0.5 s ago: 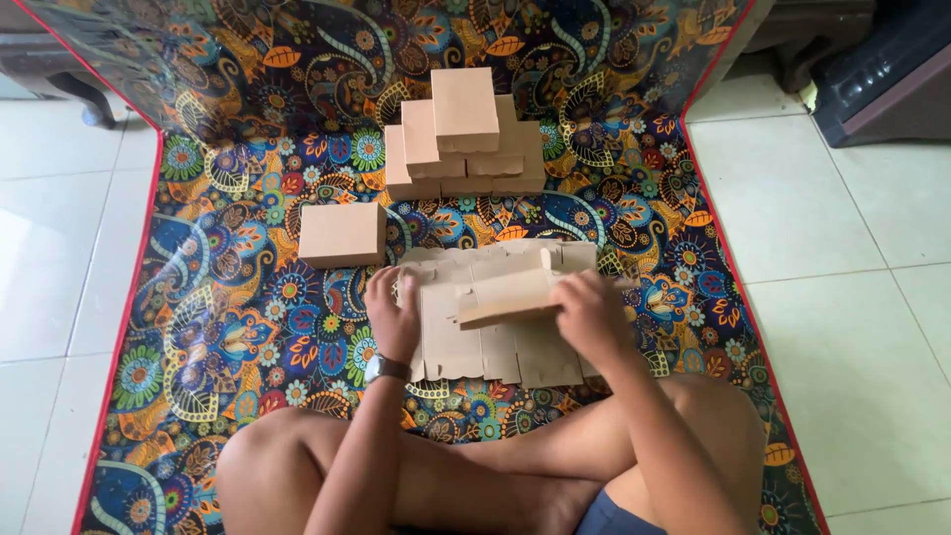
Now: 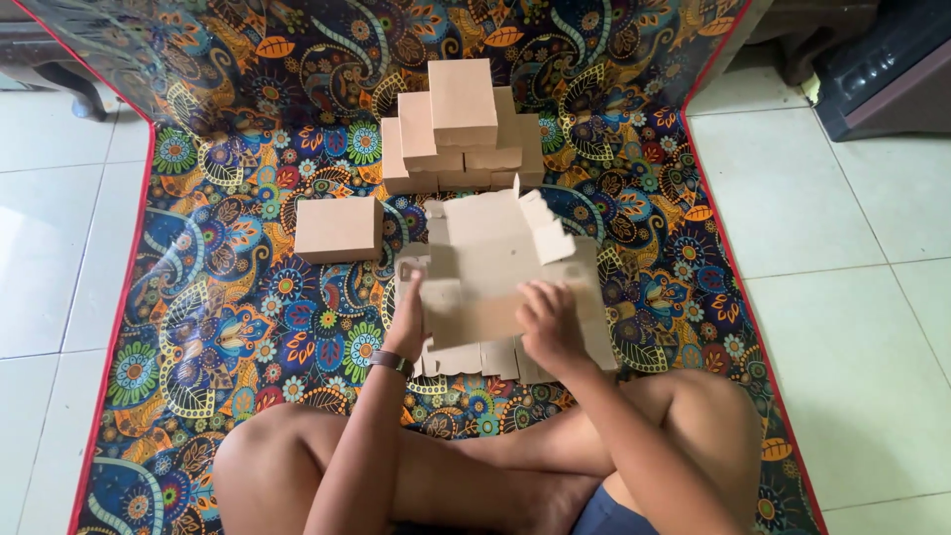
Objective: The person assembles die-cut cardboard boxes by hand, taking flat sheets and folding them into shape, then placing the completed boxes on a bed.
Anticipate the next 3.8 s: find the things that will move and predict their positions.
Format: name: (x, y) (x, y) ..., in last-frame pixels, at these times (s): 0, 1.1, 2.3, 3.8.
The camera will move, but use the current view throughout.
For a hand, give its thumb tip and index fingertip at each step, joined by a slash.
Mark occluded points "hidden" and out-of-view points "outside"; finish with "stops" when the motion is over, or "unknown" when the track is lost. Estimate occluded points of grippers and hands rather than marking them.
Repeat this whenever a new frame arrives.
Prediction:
left hand: (418, 273)/(429, 275) (468, 316)/(463, 299) (513, 346)/(477, 307) (499, 333)/(504, 321)
right hand: (532, 321)/(526, 317) (493, 331)/(502, 344) (521, 326)/(526, 322) (512, 328)/(515, 322)

